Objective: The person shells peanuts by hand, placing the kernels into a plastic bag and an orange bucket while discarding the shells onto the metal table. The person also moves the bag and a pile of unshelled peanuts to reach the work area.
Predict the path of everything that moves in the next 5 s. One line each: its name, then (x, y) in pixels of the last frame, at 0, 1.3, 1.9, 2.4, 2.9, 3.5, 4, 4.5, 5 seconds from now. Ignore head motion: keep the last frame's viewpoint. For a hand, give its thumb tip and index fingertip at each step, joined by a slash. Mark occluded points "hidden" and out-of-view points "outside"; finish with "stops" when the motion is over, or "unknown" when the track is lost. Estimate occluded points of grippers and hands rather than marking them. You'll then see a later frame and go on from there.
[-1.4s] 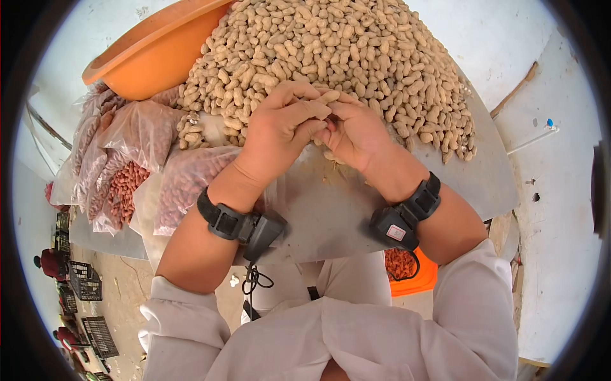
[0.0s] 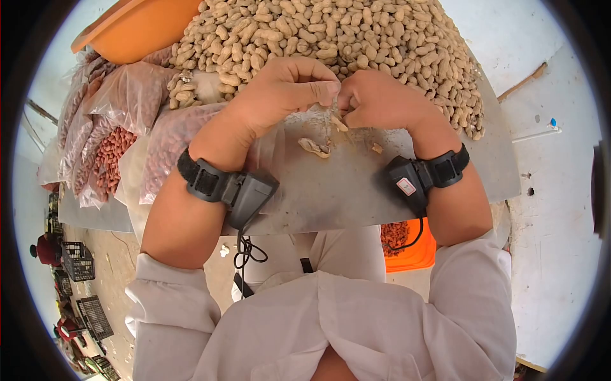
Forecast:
tan peanut pod: (336, 103) (318, 135) stops
tan peanut pod: hidden (331, 57) (324, 55) (322, 47) (330, 53) (339, 63) (336, 94) (333, 121) (333, 121)
tan peanut pod: hidden hidden hidden hidden hidden hidden (376, 112) (340, 75) (335, 66)
left hand: (334, 89)/(336, 91) (331, 68)/(333, 72) (325, 71)/(323, 76) (321, 55)/(325, 75) (324, 59)/(330, 61) (330, 71)/(336, 65) (340, 125)/(341, 111) (338, 85)/(336, 74) (338, 82)/(329, 83)
right hand: (348, 121)/(349, 107) (340, 52)/(322, 54) (328, 58)/(322, 62) (340, 47)/(325, 47) (344, 53)/(324, 49) (369, 49)/(356, 40) (383, 107)/(390, 97) (347, 69)/(341, 70) (334, 63)/(333, 63)

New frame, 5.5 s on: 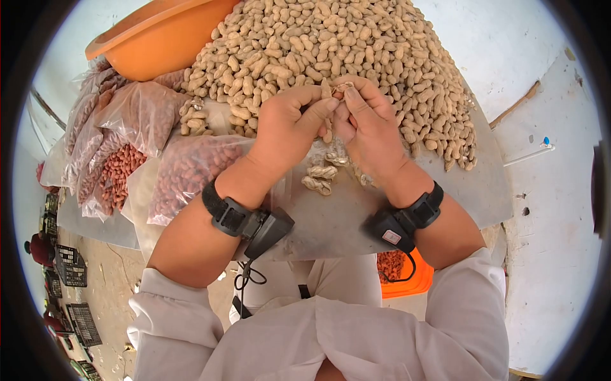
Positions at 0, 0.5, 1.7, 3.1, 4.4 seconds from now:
tan peanut pod: (331, 90) (338, 92) hidden (331, 165) (331, 165)
handful of red peanut kernels: (349, 116) (350, 112) (349, 131) hidden hidden
left hand: (330, 105)/(331, 112) (325, 106)/(334, 83) (339, 123)/(341, 115) (323, 106)/(325, 106) (328, 135)/(336, 131)
right hand: (349, 90)/(335, 88) (356, 93)/(343, 101) (364, 82)/(327, 98) (335, 104)/(327, 94) (364, 83)/(356, 79)

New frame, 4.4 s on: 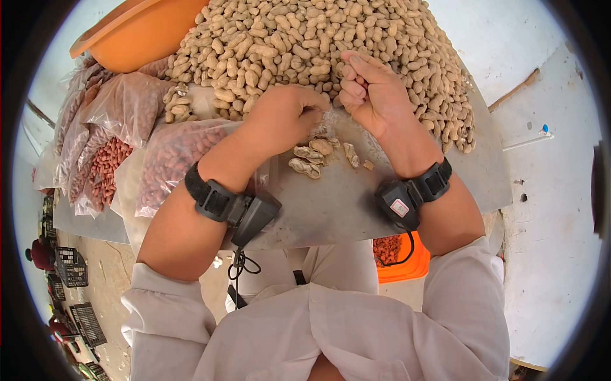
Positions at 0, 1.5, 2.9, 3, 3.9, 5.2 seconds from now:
left hand: (316, 114)/(325, 110) (307, 70)/(310, 68) (313, 80)/(316, 88) (313, 80)/(316, 88) (318, 83)/(316, 84) (314, 80)/(315, 65)
right hand: (354, 58)/(345, 55) (322, 79)/(315, 77) (319, 77)/(315, 76) (317, 76)/(315, 77) (314, 80)/(308, 73) (342, 63)/(331, 77)

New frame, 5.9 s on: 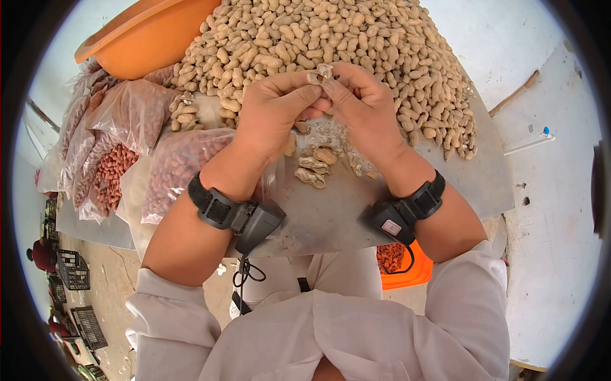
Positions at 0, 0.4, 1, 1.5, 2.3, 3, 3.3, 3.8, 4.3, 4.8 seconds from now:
tan peanut pod: (320, 75) (319, 77) (317, 79) (319, 82) (312, 92) (309, 90) (316, 90) (331, 142) stops
tan peanut pod: hidden hidden hidden hidden hidden hidden hidden hidden (315, 98) (323, 80)
handful of red peanut kernels: hidden hidden hidden hidden (344, 106) (350, 104) (347, 103) (369, 90) (352, 104) hidden
left hand: (314, 85)/(321, 89) (320, 92)/(316, 99) (316, 90)/(309, 95) (313, 94)/(312, 94) (323, 93)/(325, 86) (322, 95)/(322, 84) (320, 100)/(320, 83) (296, 145)/(295, 129) (312, 108)/(311, 97) (317, 89)/(319, 77)
right hand: (329, 87)/(323, 77) (328, 85)/(317, 81) (325, 84)/(316, 81) (332, 79)/(316, 80) (337, 77)/(331, 85) (343, 74)/(328, 90) (340, 79)/(329, 89) (362, 65)/(350, 68) (338, 85)/(326, 84) (335, 81)/(320, 75)

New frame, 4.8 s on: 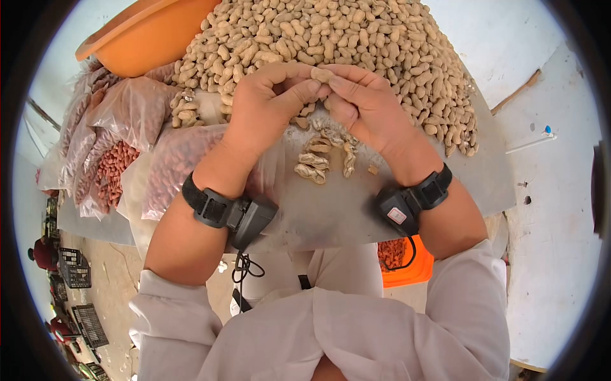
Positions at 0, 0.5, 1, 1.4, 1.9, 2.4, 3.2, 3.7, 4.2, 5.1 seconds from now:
tan peanut pod: (323, 75) (318, 78) (315, 76) (321, 69) (330, 76) (331, 78) (331, 81) (340, 158) stops
handful of red peanut kernels: hidden hidden hidden hidden (345, 94) (343, 97) (361, 90) (375, 79) (365, 87) hidden
left hand: (316, 84)/(318, 72) (316, 81)/(317, 80) (316, 77)/(318, 84) (317, 75)/(323, 78) (323, 90)/(326, 74) (320, 87)/(327, 70) (324, 93)/(325, 79) (308, 119)/(312, 110) (300, 118)/(304, 112) (316, 85)/(316, 78)
right hand: (334, 76)/(320, 71) (323, 84)/(314, 84) (322, 87)/(320, 89) (333, 75)/(323, 88) (350, 68)/(335, 77) (350, 68)/(339, 79) (359, 69)/(347, 61) (375, 58)/(364, 58) (357, 64)/(351, 60) (329, 82)/(320, 77)

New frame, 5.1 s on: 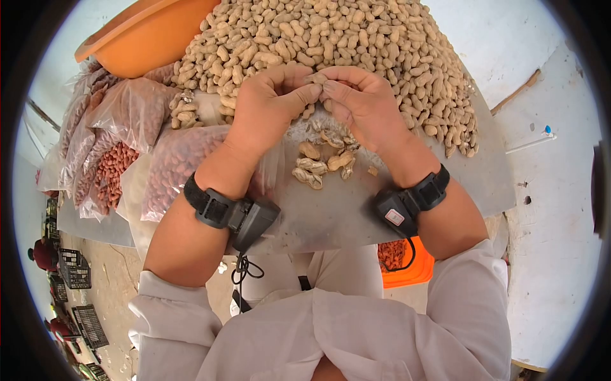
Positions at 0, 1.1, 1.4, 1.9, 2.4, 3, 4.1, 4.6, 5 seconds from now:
tan peanut pod: (318, 80) (312, 86) (315, 86) (320, 91) (328, 99) hidden hidden hidden hidden
left hand: (315, 86)/(315, 79) (308, 90)/(306, 94) (310, 91)/(308, 92) (315, 99)/(319, 90) (315, 106)/(323, 95) (307, 113)/(311, 102) (303, 109)/(302, 104) (309, 94)/(308, 96) (317, 89)/(319, 86)
right hand: (328, 83)/(319, 78) (322, 91)/(319, 86) (327, 87)/(319, 84) (330, 84)/(323, 85) (341, 76)/(329, 82) (358, 61)/(348, 67) (339, 79)/(329, 77) (327, 95)/(319, 82) (328, 90)/(321, 89)

